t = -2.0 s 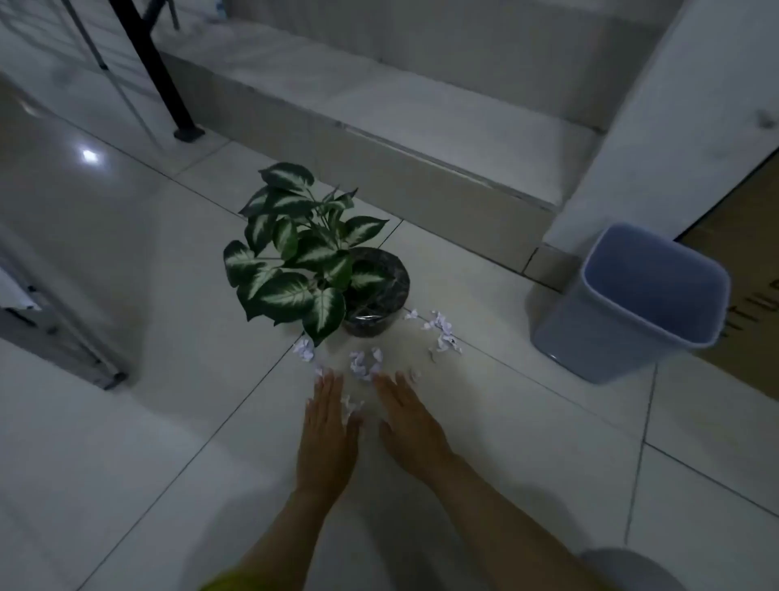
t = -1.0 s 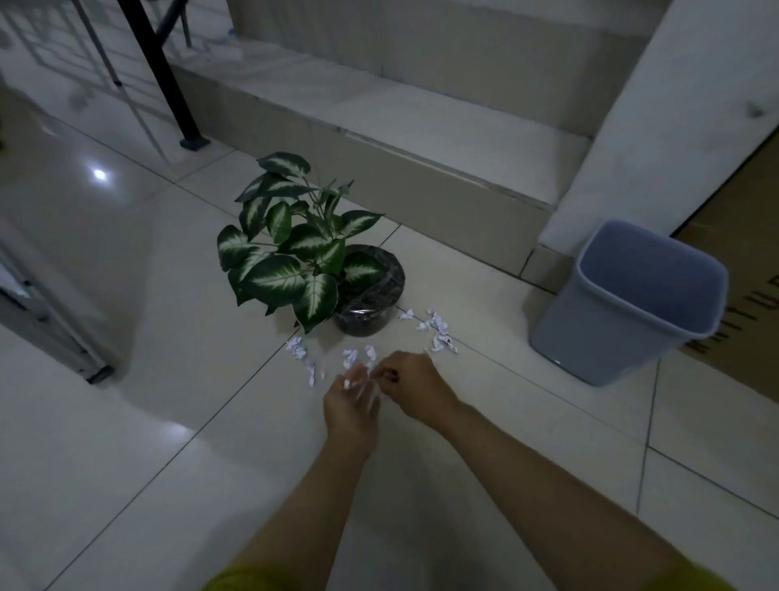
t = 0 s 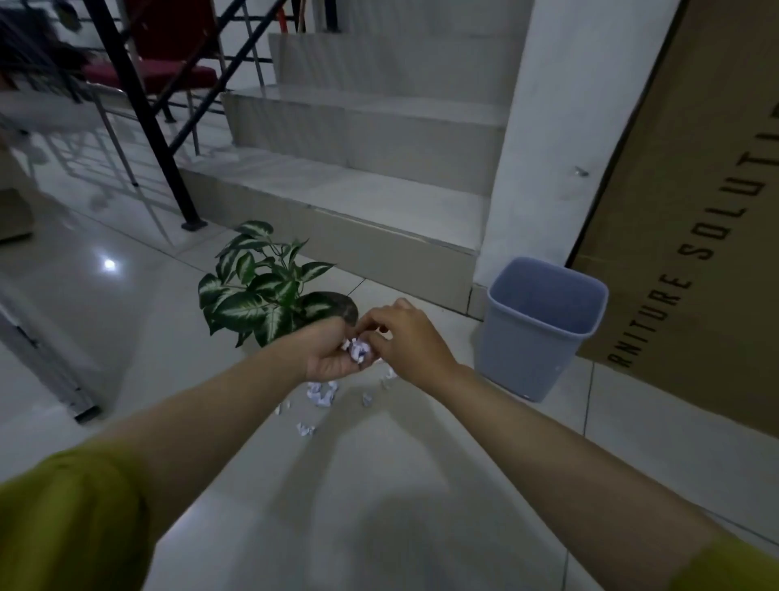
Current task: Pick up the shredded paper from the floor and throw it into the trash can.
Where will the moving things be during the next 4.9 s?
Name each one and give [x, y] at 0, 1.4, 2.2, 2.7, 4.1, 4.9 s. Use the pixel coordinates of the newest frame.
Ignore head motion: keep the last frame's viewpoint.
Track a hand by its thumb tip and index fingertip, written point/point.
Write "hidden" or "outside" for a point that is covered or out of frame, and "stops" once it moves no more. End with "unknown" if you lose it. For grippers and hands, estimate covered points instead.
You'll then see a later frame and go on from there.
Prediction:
white shredded paper scraps: [357, 350] [258, 410] [244, 423] [245, 415] [273, 429] [284, 420]
left hand: [364, 343]/[383, 338] [255, 397]/[277, 389] [247, 406]/[255, 393] [246, 398]/[261, 389] [278, 402]/[285, 400] [273, 399]/[288, 403]
right hand: [368, 331]/[357, 328] [259, 396]/[252, 395] [272, 398]/[265, 396] [250, 408]/[239, 403] [272, 412]/[271, 409] [305, 386]/[304, 379]

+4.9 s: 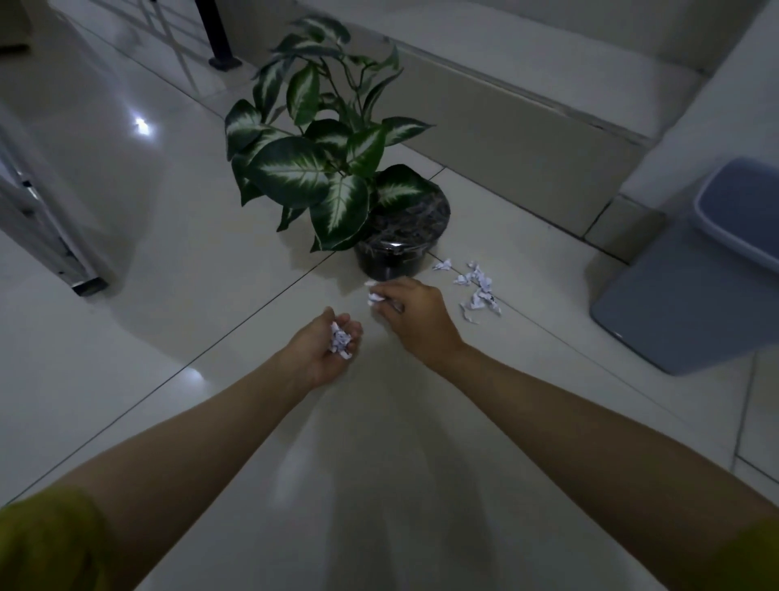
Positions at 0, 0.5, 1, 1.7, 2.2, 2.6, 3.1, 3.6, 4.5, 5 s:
white shredded paper scraps: [341, 341] [366, 328] [373, 328] [393, 326] [405, 322] [402, 329] [416, 324] [405, 322] [404, 320] [401, 313]
left hand: [326, 309]/[347, 319] [369, 293]/[391, 303] [363, 297]/[380, 310] [383, 289]/[427, 296] [401, 295]/[413, 309] [401, 301]/[412, 317] [415, 296]/[427, 312] [406, 294]/[416, 309] [402, 290]/[414, 304] [396, 286]/[409, 299]
right hand: [376, 303]/[373, 291] [377, 329]/[359, 293] [450, 331]/[432, 292] [405, 317]/[397, 308] [473, 309]/[495, 265] [466, 325]/[467, 319] [486, 303]/[482, 297] [454, 289]/[464, 269] [444, 272]/[461, 239] [455, 291]/[460, 304]

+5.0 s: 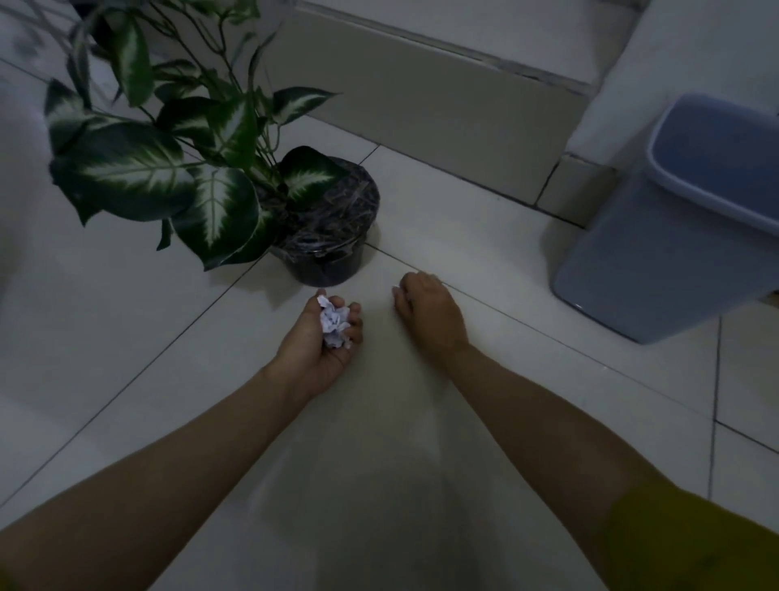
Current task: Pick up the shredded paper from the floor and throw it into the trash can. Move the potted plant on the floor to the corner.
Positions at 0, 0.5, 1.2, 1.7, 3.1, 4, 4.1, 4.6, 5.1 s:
white shredded paper scraps: [335, 323] [343, 303] [475, 203] [776, 106] hidden hidden hidden hidden hidden
left hand: [325, 292]/[340, 306] [329, 282]/[363, 262] [443, 152]/[496, 126] [671, 38]/outside outside/[740, 181] [479, 188]/[448, 119] [417, 207]/[383, 141] [342, 270]/[306, 211] [275, 287]/[239, 213]
right hand: [397, 287]/[406, 299] [406, 250]/[401, 266] [487, 158]/[468, 152] outside outside [551, 145]/[607, 69] [471, 160]/[520, 84] [337, 218]/[367, 157] [348, 207]/[385, 161]

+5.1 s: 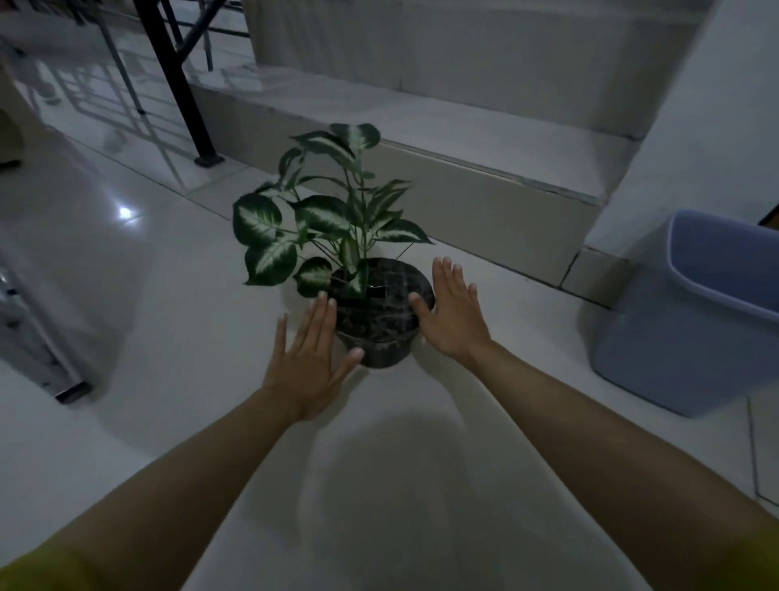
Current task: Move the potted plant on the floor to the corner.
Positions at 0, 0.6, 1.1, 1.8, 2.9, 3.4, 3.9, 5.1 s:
leafy plant in black pot: [347, 250] [352, 244] [352, 243] [458, 148] hidden hidden hidden hidden
left hand: [366, 350]/[331, 293] [356, 289]/[308, 289] [351, 301]/[363, 297] [435, 212]/[444, 217] unknown
right hand: [412, 290]/[439, 257] [384, 298]/[424, 288] [384, 303]/[388, 300] [498, 239]/[498, 242] unknown

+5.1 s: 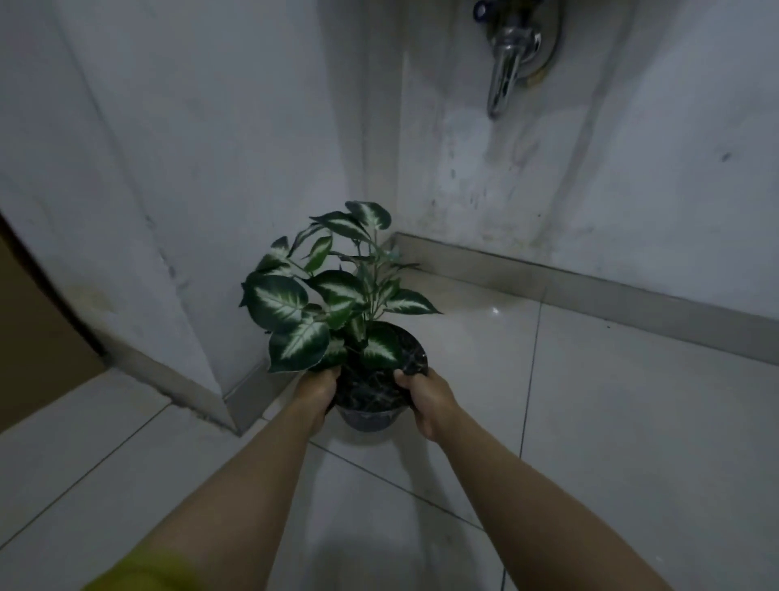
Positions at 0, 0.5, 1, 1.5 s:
leafy plant in black pot: [353, 319] [346, 343] [338, 339] [338, 339]
left hand: [339, 368]/[341, 369] [346, 385]/[337, 385] [369, 424]/[341, 381] [350, 380]/[335, 354]
right hand: [390, 375]/[396, 369] [384, 400]/[400, 396] [377, 437]/[382, 408] [371, 386]/[380, 360]

